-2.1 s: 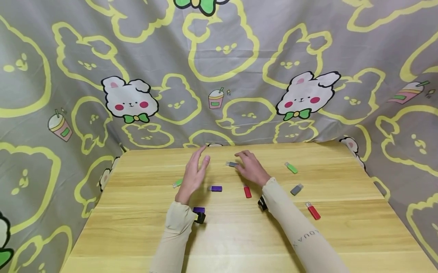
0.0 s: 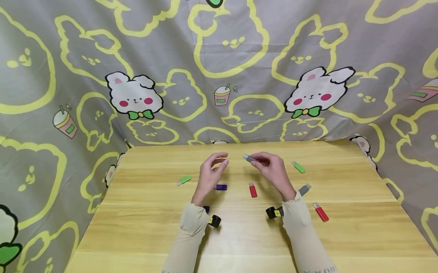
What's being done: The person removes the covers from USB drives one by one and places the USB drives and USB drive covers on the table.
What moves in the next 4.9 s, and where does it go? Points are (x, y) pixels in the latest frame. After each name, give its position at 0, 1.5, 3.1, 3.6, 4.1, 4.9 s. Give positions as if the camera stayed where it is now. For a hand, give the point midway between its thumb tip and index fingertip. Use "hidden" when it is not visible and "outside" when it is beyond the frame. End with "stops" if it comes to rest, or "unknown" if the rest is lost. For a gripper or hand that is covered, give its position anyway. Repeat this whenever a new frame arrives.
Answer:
gray USB drive: (250, 159) (238, 165) (245, 164) (248, 161) (252, 160) (247, 158)
clear USB cap: (245, 156) (234, 164) hidden (223, 157) stops
right hand: (251, 161) (239, 167) (246, 166) (248, 163) (252, 158) (248, 155)

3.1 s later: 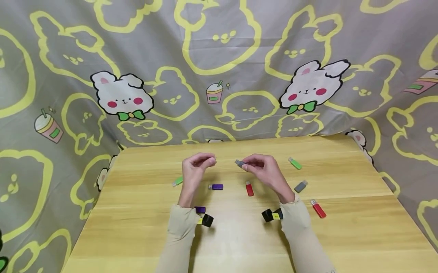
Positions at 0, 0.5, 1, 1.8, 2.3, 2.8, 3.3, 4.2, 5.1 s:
clear USB cap: hidden (217, 157) (217, 159) (216, 160) (216, 162) (219, 163) (223, 161) (238, 158) (238, 158)
right hand: (241, 165) (243, 163) (247, 157) (243, 154) (245, 156) (249, 153) (258, 160) (278, 159) (290, 157)

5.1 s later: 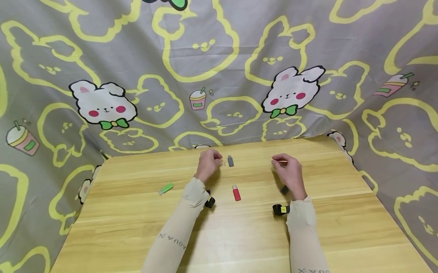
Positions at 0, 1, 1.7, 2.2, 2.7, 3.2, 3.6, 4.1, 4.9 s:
green USB drive: (279, 167) (279, 167) (276, 165) (275, 165) (263, 158) (244, 160) (231, 165) (219, 169) (216, 172)
clear USB cap: (274, 163) (274, 163) (274, 162) (272, 162) (261, 156) (242, 157) (228, 163) (215, 167) (213, 170)
left hand: (222, 159) (197, 160) (196, 161) (199, 162) (201, 162) (202, 163) (206, 164) (212, 166) (215, 169)
right hand: (274, 160) (281, 161) (281, 163) (278, 164) (265, 158) (246, 160) (234, 165) (222, 171) (218, 173)

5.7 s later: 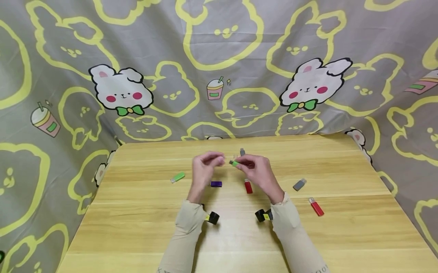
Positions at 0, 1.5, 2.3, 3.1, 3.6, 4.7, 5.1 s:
green USB drive: (234, 164) (239, 154) (227, 155) stops
clear USB cap: (224, 159) (214, 156) (213, 157) (212, 157) (214, 160) (221, 156) (222, 157)
left hand: (222, 157) (213, 156) (212, 157) (211, 158) (214, 158) (222, 155) (222, 156)
right hand: (237, 164) (239, 153) (227, 150) (227, 151) (231, 149) (255, 159) (258, 161)

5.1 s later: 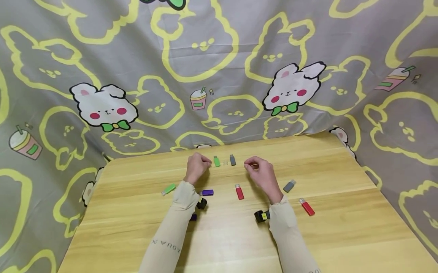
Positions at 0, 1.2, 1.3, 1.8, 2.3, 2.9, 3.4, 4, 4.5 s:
red USB drive: (240, 193) (240, 193) (240, 193) (238, 196) (235, 184) (233, 173) (227, 175) (226, 178) (238, 173)
clear USB cap: (237, 186) (237, 186) (237, 186) (236, 187) (233, 184) (228, 171) (223, 172) (222, 175) (201, 168)
left hand: (211, 164) (201, 166) (200, 165) (201, 166) (203, 167) (214, 171) (221, 172) (222, 174) (202, 167)
right hand: (246, 165) (242, 178) (241, 180) (236, 188) (235, 188) (231, 175) (226, 174) (225, 177) (238, 175)

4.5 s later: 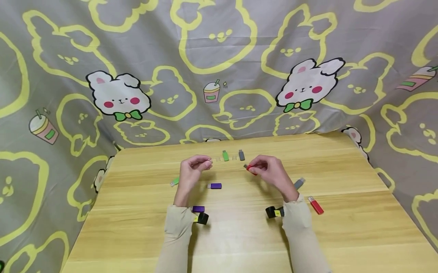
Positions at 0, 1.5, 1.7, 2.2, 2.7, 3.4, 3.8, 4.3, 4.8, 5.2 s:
red USB drive: (249, 168) (228, 163) (220, 160) (211, 158) stops
clear USB cap: (211, 162) (205, 160) (203, 161) (202, 160) (199, 159) (198, 161) (200, 160) (204, 160) stops
left hand: (213, 161) (204, 160) (202, 160) (200, 159) (197, 159) (197, 161) (199, 161) stops
right hand: (249, 170) (227, 160) (219, 157) (210, 154) (210, 155) (212, 152) (222, 155) (240, 168) (253, 170) (257, 168)

